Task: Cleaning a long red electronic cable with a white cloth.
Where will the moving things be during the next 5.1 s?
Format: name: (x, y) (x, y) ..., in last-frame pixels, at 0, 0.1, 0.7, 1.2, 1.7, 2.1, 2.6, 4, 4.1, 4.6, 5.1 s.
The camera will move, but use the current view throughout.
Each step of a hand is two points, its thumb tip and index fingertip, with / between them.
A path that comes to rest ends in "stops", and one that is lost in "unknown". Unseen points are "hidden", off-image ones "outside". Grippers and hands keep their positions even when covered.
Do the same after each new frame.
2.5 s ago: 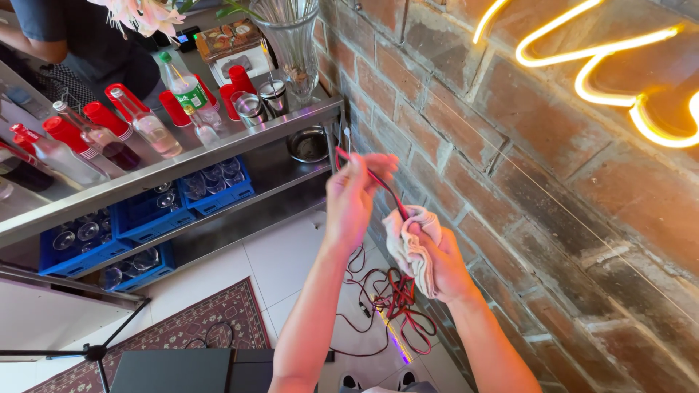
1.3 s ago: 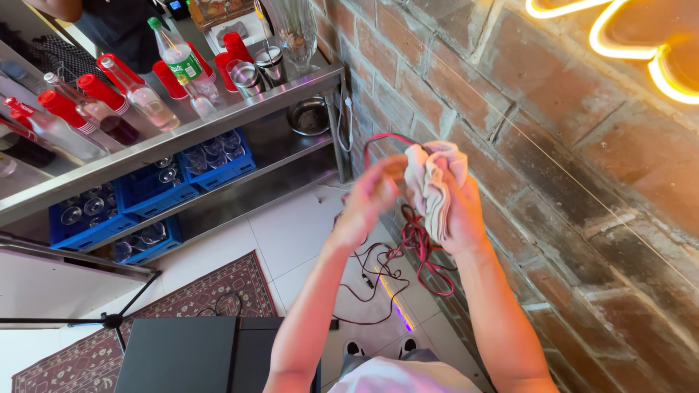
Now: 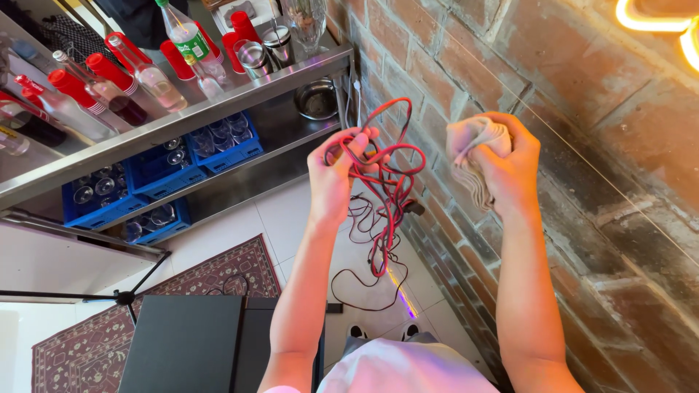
long red and black cable: (387, 180) (382, 174) (378, 181) (374, 171) (373, 176) (347, 160) (379, 160) (409, 175) (404, 170) (423, 165) (355, 175)
white cloth: (476, 153) (463, 170) (434, 181) (442, 199) (427, 173) (464, 156) (504, 138) (465, 131) (469, 124) (518, 95) (501, 169)
left hand: (360, 138)/(366, 129) (354, 129)/(362, 122) (358, 132)/(376, 132) (375, 148)/(385, 146) (371, 138)/(385, 143) (316, 116)/(332, 113) (319, 142)/(333, 134) (365, 159)/(369, 149) (367, 181)/(376, 162) (398, 210)/(400, 200) (296, 147)/(303, 145)
right hand: (471, 149)/(471, 123) (454, 164)/(454, 138) (427, 153)/(423, 155) (425, 189)/(416, 173) (404, 159)/(405, 142) (453, 130)/(460, 126) (512, 100)/(515, 103) (457, 90)/(464, 87) (462, 83)/(467, 78) (529, 39)/(532, 44) (492, 138)/(498, 139)

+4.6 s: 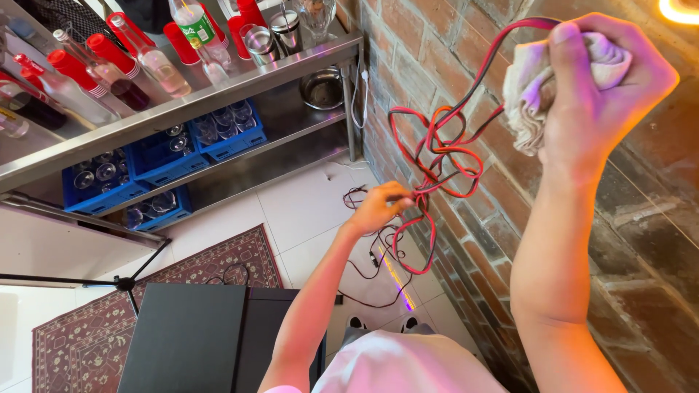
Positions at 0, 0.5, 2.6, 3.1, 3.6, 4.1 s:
long red and black cable: (439, 158) (368, 167) (442, 181) (443, 193) (475, 198) (454, 176)
white cloth: (548, 87) (520, 165) (634, 119) (587, 123) (584, 120) (596, 114)
left hand: (408, 204)/(410, 194) (308, 137)/(315, 136) (320, 166)/(322, 175) (376, 194)/(385, 206) (428, 232)/(441, 213) (413, 200)/(418, 202)
right hand: (565, 28)/(567, 33) (511, 133)/(517, 133) outside/(696, 113) (641, 76)/(627, 81) (639, 80)/(627, 81) (663, 67)/(634, 80)

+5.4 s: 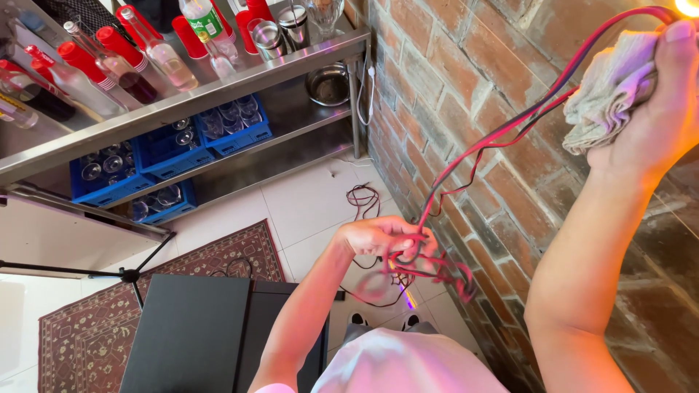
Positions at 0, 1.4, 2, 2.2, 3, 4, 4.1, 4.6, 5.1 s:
long red and black cable: (424, 224) (377, 154) (387, 136) (375, 145) (412, 176) (419, 178) (419, 174) (430, 230) (422, 233)
white cloth: (612, 93) (422, 178) (401, 158) (410, 156) (488, 136) (456, 197) (441, 204) (446, 158) (433, 166)
left hand: (408, 245)/(407, 259) (367, 127)/(375, 122) (377, 115)/(384, 105) (348, 97)/(348, 92) (257, 138)/(251, 119) (407, 131)/(408, 132) (408, 133)/(408, 134) (403, 237)/(406, 233) (397, 131)/(415, 146)
right hand: (676, 51)/(648, 70) (408, 163)/(409, 144) (394, 157)/(400, 147) (402, 169)/(404, 159) (486, 122)/(486, 109) (469, 164)/(453, 176) (458, 174)/(436, 180) (460, 129)/(439, 128) (429, 158)/(422, 154)

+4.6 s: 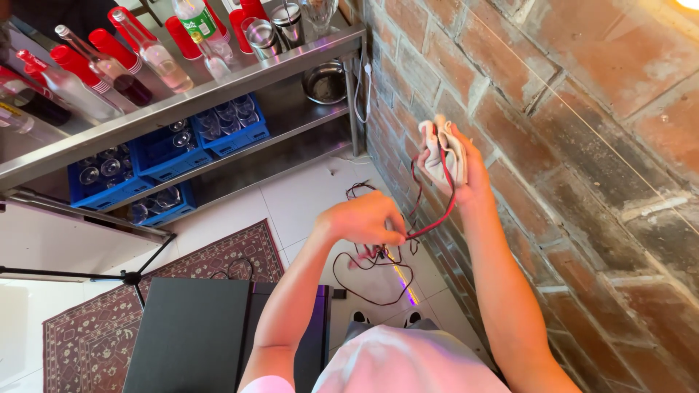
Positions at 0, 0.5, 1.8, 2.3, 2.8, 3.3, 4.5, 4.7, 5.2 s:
long red and black cable: (428, 227) (420, 230) (402, 183) (403, 206) (407, 154) (400, 231) (405, 201) (406, 168) (421, 195)
white cloth: (442, 155) (429, 163) (436, 192) (442, 158) (430, 190) (446, 191) (437, 191) (422, 205) (462, 154)
left hand: (401, 235)/(404, 231) (392, 128)/(411, 144) (384, 99)/(406, 102) (426, 116)/(450, 111) (402, 96)/(421, 96) (417, 152)/(444, 150) (412, 115)/(423, 114) (391, 81)/(402, 79) (421, 148)/(436, 145)
right hand: (456, 125)/(435, 125) (425, 155)/(418, 151) (429, 171)/(426, 176) (429, 139)/(438, 121) (412, 178)/(425, 171) (428, 181)/(441, 173) (429, 174)/(430, 167) (415, 196)/(420, 178) (456, 131)/(456, 120)

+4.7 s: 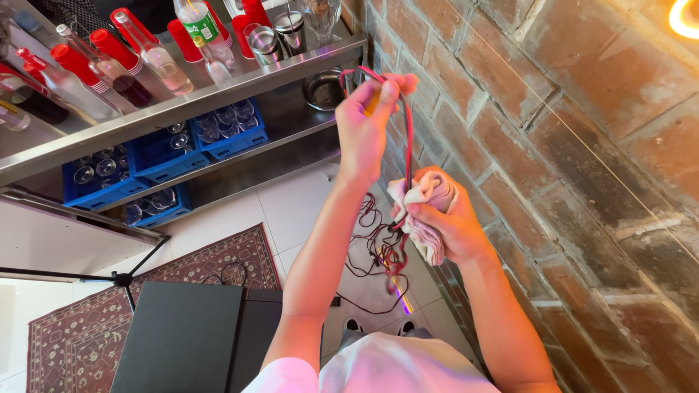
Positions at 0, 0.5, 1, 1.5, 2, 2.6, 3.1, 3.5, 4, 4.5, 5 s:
long red and black cable: (408, 175) (422, 201) (422, 196) (402, 198) (405, 210) (443, 180) (420, 169) (407, 159) (403, 145) (421, 210) (392, 155)
white cloth: (424, 212) (464, 162) (471, 160) (441, 192) (440, 192) (489, 143) (488, 105) (507, 70) (518, 58) (436, 140) (422, 200)
left hand: (396, 87)/(407, 85) (424, 155)/(438, 152) (427, 172)/(430, 152) (420, 139)/(423, 118) (431, 142)/(429, 122) (414, 176)/(419, 164) (398, 185)/(391, 180) (400, 174)/(401, 171) (388, 165)/(377, 169) (387, 141)/(406, 137) (369, 83)/(385, 82)
right hand: (417, 203)/(422, 184) (459, 139)/(459, 127) (461, 138)/(472, 125) (450, 171)/(444, 160) (429, 173)/(433, 169) (474, 124)/(483, 125) (480, 74)/(477, 65) (505, 38)/(500, 31) (522, 20)/(523, 16) (418, 122)/(417, 118) (402, 180)/(409, 187)

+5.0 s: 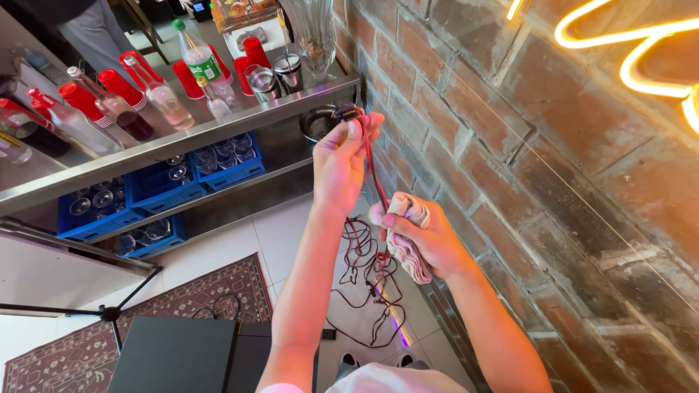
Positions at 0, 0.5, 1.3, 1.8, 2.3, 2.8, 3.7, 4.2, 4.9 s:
long red and black cable: (378, 191) (396, 259) (404, 266) (399, 254) (363, 215) (393, 247) (376, 261) (384, 268) (377, 261)
white cloth: (406, 234) (419, 223) (419, 232) (419, 227) (397, 250) (422, 201) (401, 213) (412, 225) (397, 236)
left hand: (357, 126)/(371, 125) (398, 173)/(419, 178) (397, 181)/(414, 186) (390, 165)/(411, 168) (346, 127)/(362, 131) (390, 154)/(411, 155) (393, 144)/(412, 142) (407, 146)/(423, 151) (377, 125)/(401, 129)
right hand: (387, 215)/(394, 221) (401, 205)/(403, 209) (399, 215)/(397, 213) (403, 213)/(400, 215) (379, 238)/(382, 236) (425, 187)/(421, 161) (394, 193)/(390, 190) (406, 217)/(397, 202) (390, 228)/(384, 218)

